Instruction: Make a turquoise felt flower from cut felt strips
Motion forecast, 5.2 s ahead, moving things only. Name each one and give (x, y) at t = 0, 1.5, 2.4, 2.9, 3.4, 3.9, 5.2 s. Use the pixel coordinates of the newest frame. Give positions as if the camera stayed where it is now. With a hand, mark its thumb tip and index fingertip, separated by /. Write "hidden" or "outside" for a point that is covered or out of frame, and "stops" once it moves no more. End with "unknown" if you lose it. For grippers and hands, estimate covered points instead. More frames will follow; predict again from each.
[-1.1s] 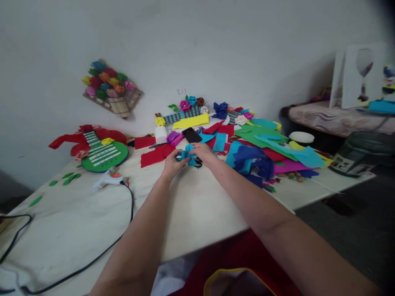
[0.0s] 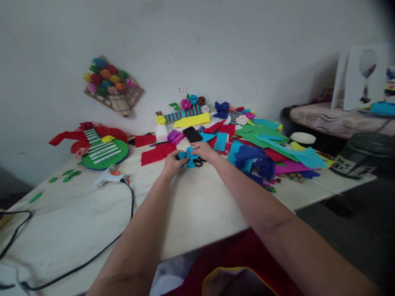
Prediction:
right hand: (191, 153)/(193, 154) (192, 156)/(196, 156) (191, 157)/(193, 158) (191, 156)/(193, 157) (191, 157)/(193, 158) (191, 157)/(189, 155) (188, 157)/(186, 157)

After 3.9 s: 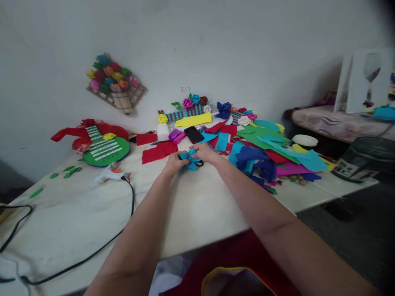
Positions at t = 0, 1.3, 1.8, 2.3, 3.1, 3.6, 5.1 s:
turquoise felt flower: (190, 160) (188, 161) (188, 160) (186, 158) (181, 153) (185, 151) (190, 157)
left hand: (190, 161)/(188, 159) (190, 161)/(188, 157) (190, 161)/(189, 159) (188, 158)/(186, 156) (181, 152)/(176, 152) (183, 154)/(179, 149) (187, 154)/(187, 154)

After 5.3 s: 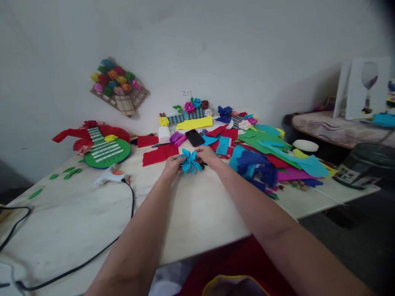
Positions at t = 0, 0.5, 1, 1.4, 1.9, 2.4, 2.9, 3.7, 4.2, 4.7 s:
turquoise felt flower: (191, 161) (191, 164) (190, 164) (190, 163) (191, 163) (189, 164) (186, 155) (188, 156) (189, 158) (189, 160)
left hand: (188, 158)/(188, 158) (190, 160)/(190, 162) (189, 160)/(188, 162) (188, 159)/(188, 161) (191, 160)/(188, 159) (190, 161)/(187, 160) (184, 154)/(180, 154) (186, 156)/(182, 152) (191, 159)/(186, 149) (190, 160)/(186, 157)
right hand: (196, 156)/(193, 154) (191, 156)/(190, 155) (192, 158)/(192, 159) (192, 157)/(191, 158) (192, 157)/(190, 158) (191, 160)/(190, 160) (198, 144)/(198, 148) (195, 155)/(192, 151) stops

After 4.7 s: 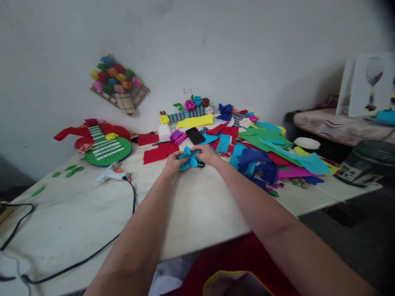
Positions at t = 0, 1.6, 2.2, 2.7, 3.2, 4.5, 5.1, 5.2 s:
right hand: (198, 154)/(189, 152) (197, 151)/(193, 146) (197, 152)/(195, 147) (196, 151)/(196, 152) (196, 151)/(198, 154) unknown

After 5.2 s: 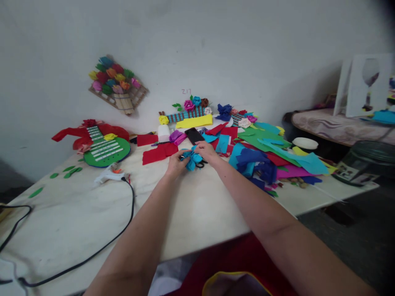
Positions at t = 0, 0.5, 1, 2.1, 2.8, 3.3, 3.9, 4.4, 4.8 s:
right hand: (195, 151)/(195, 153) (193, 156)/(192, 157) (193, 156)/(192, 157) (192, 156)/(192, 155) (192, 156)/(191, 155) (192, 157)/(192, 157) (191, 156)/(189, 158) (192, 156)/(191, 155) (192, 156)/(191, 155)

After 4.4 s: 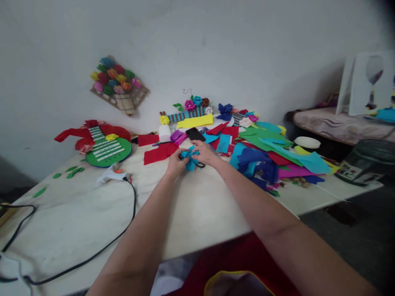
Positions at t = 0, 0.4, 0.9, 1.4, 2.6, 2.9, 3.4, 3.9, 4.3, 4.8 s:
left hand: (190, 158)/(189, 152) (190, 159)/(190, 151) (189, 158)/(189, 150) (188, 156)/(186, 151) (190, 159)/(188, 153) (188, 158)/(187, 153) (190, 160)/(188, 155) (195, 162)/(192, 158) (198, 163)/(194, 160) (197, 163)/(194, 161)
right hand: (193, 156)/(192, 155) (193, 156)/(192, 155) (193, 153)/(190, 153) (190, 154)/(186, 156) (191, 156)/(189, 156) (191, 156)/(187, 159) (195, 149)/(191, 147) (194, 156)/(200, 155) (193, 156)/(196, 157) (194, 158)/(197, 158)

